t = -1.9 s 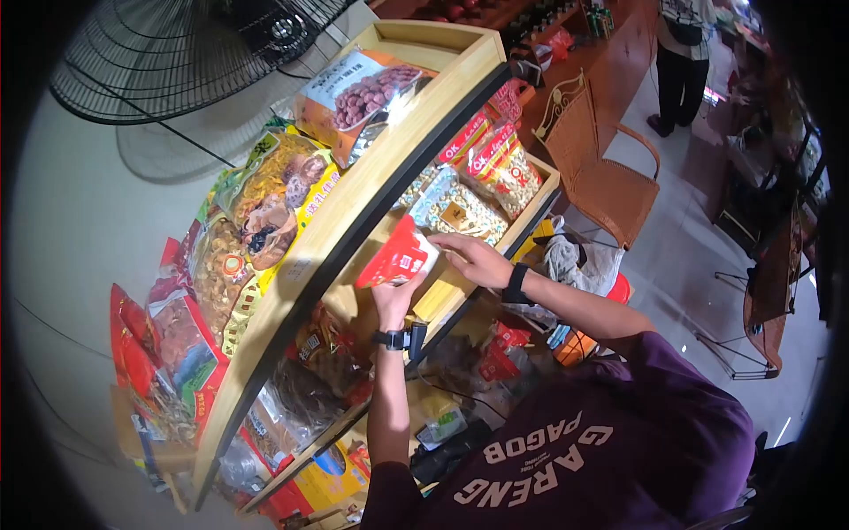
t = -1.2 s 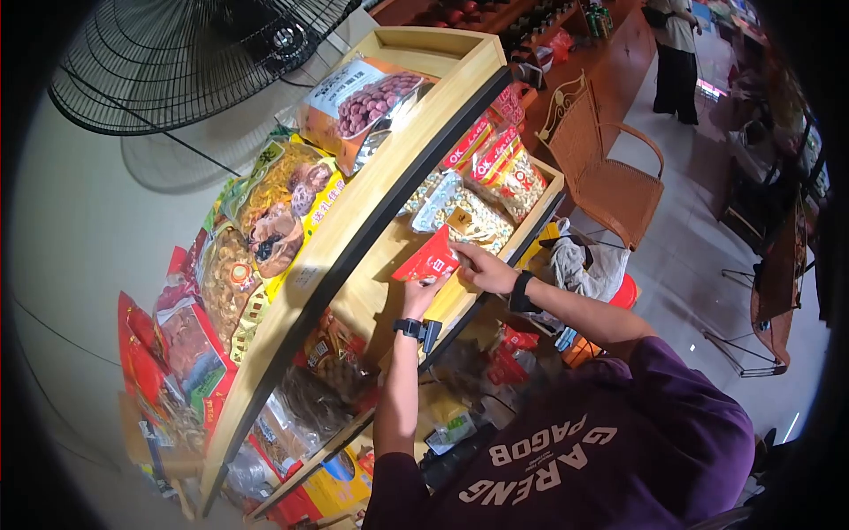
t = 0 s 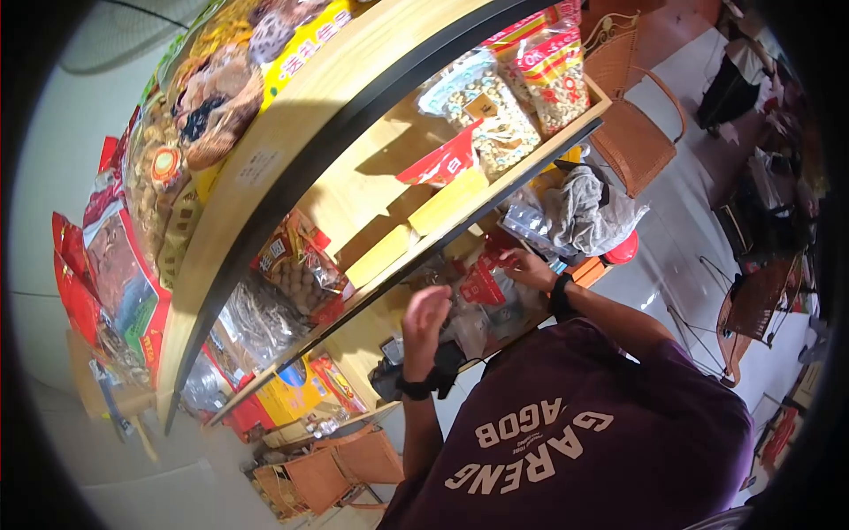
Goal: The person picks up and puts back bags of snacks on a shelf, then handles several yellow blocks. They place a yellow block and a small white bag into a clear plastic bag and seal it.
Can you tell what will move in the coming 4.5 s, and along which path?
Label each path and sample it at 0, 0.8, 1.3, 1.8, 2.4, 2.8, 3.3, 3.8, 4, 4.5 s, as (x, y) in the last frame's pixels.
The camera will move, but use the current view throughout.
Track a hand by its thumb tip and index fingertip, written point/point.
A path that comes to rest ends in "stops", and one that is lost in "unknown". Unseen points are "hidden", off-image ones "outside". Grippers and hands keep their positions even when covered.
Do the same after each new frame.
red and white sugar bag: (482, 285) (478, 289) (462, 302) (455, 340) (414, 290) (339, 209) (403, 130) (414, 131) stops
left hand: (445, 303)/(441, 289) (480, 367)/(475, 359) (479, 345)/(462, 328) (485, 344)/(479, 321) (451, 310)/(426, 280) (373, 220)/(355, 206) (421, 157)/(412, 142) (426, 150)/(429, 145) (422, 153)/(423, 150) (399, 211)/(387, 191)
right hand: (505, 273)/(500, 257) (485, 296)/(489, 291) (476, 309)/(476, 306) (478, 341)/(467, 335) (450, 250)/(438, 200) (479, 211)/(451, 169) (502, 231)/(465, 184) (494, 232)/(460, 185) (492, 236)/(461, 187) (497, 258)/(481, 235)

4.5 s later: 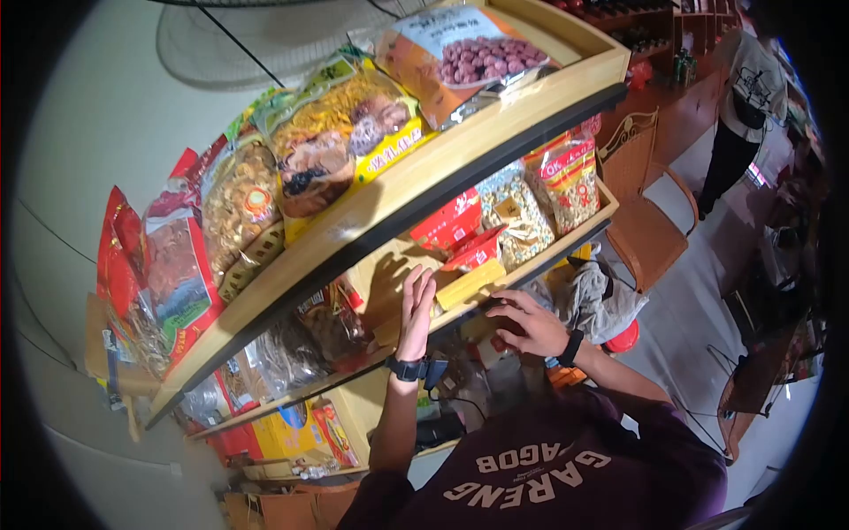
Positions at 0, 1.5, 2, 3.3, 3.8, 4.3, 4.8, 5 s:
red and white sugar bag: (475, 252) (475, 252) (475, 252) (472, 251) (471, 249) (456, 229) (452, 228) (441, 228)
red and white sugar bag: hidden (503, 337) (491, 364) (400, 240) hidden hidden hidden hidden
left hand: (431, 285)/(423, 268) (479, 434)/(480, 430) (480, 404)/(476, 397) (408, 235)/(393, 221) (439, 210)/(430, 200) (412, 215)/(409, 207) (417, 236)/(425, 226) (411, 234)/(419, 226)
right hand: (504, 334)/(493, 313) (512, 339)/(515, 338) (493, 358)/(491, 354) (476, 303)/(480, 271) (478, 300)/(480, 270) (463, 279)/(464, 252) (459, 266)/(442, 239) (455, 267)/(434, 237)

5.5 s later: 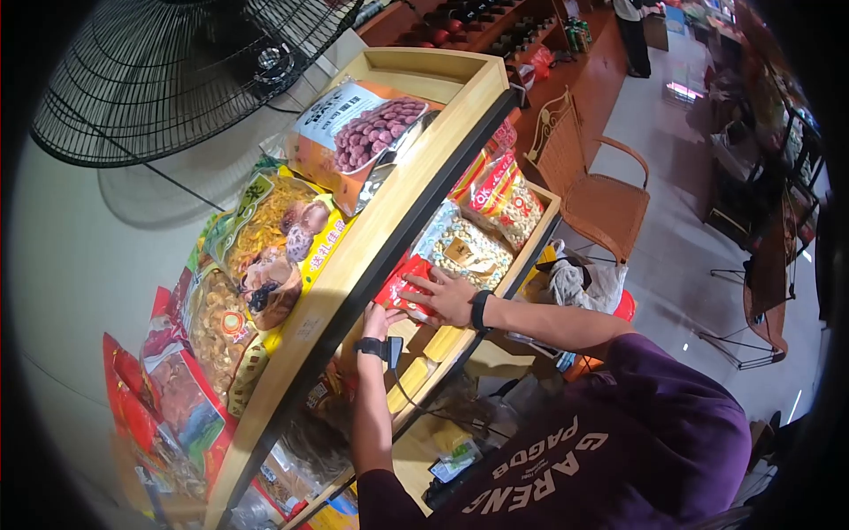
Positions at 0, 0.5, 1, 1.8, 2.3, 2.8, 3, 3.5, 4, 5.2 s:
clear zip bag of white grain: (498, 428) (498, 428) (498, 428) (498, 428) (498, 428) (498, 428) (498, 428) (498, 428) (503, 432) (506, 445)
left hand: (383, 288)/(390, 285) (387, 305)/(401, 304) (413, 306)/(412, 311) (424, 311)/(411, 306) (475, 406)/(476, 402) (493, 429)/(494, 426) (491, 445)/(492, 441) (489, 460)/(489, 458) (519, 442)/(505, 442) (494, 458)/(492, 454)
right hand: (433, 321)/(401, 294) (434, 318)/(406, 285) (427, 321)/(408, 293) (435, 327)/(421, 301) (546, 478)/(511, 482) (496, 505)/(473, 517) (475, 510)/(457, 522) outside (502, 484)/(493, 482) (518, 440)/(516, 434)

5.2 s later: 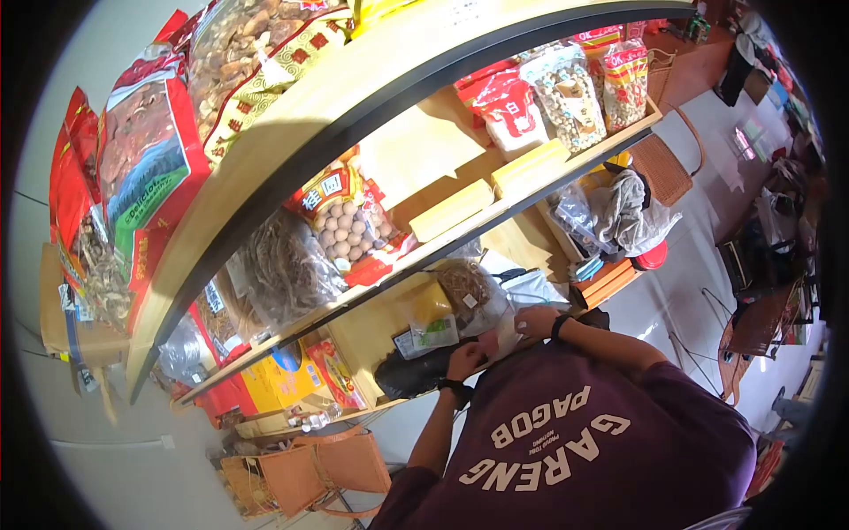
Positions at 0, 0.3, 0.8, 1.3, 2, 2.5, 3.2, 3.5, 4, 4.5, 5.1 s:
clear zip bag of yellow grain: (424, 305) (424, 305) (430, 303) (456, 301) (481, 278) (487, 229) (471, 156) stops
left hand: (482, 347)/(478, 342) (412, 320)/(410, 320) (413, 318)/(413, 321) (448, 302)/(444, 303) (458, 285)/(454, 277) (432, 230)/(433, 223) (449, 143)/(447, 141) (444, 149)/(443, 145) (456, 168)/(443, 159) (456, 171)/(452, 165) (438, 168)/(438, 172)
right hand: (518, 335)/(516, 327) (537, 338)/(528, 316) (544, 339)/(541, 335) (514, 296)/(508, 289) (505, 279)/(503, 270) (539, 194)/(534, 187) (523, 127)/(522, 125) (517, 123)/(515, 119) (501, 134)/(504, 128) (509, 117)/(505, 134) (509, 125)/(506, 127)

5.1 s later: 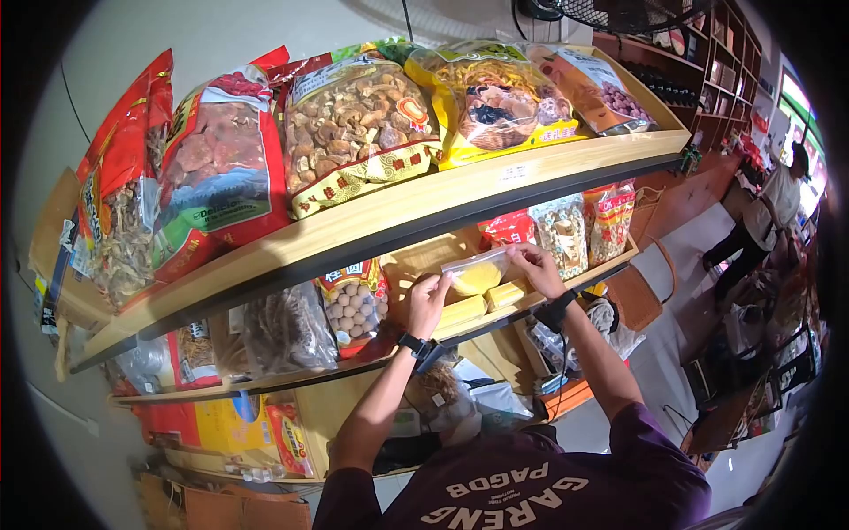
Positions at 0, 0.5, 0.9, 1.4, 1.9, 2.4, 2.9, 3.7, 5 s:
clear zip bag of white grain: (460, 427) (460, 427) (460, 427) (460, 427) (460, 427) (463, 436) (465, 433) (455, 399) (420, 291)
left hand: (450, 276)/(447, 279) (485, 306)/(470, 271) (482, 304)/(464, 263) (482, 303)/(462, 263) (438, 389)/(433, 380) (453, 452)/(447, 433) (453, 447)/(448, 445) (421, 407)/(425, 405) (379, 286)/(385, 292)
right hand: (512, 252)/(509, 253) (496, 281)/(490, 266) (483, 292)/(479, 257) (484, 297)/(481, 260) (507, 384)/(505, 373) (489, 437)/(484, 420) (481, 426)/(478, 418) (500, 390)/(500, 389) (456, 269)/(460, 274)

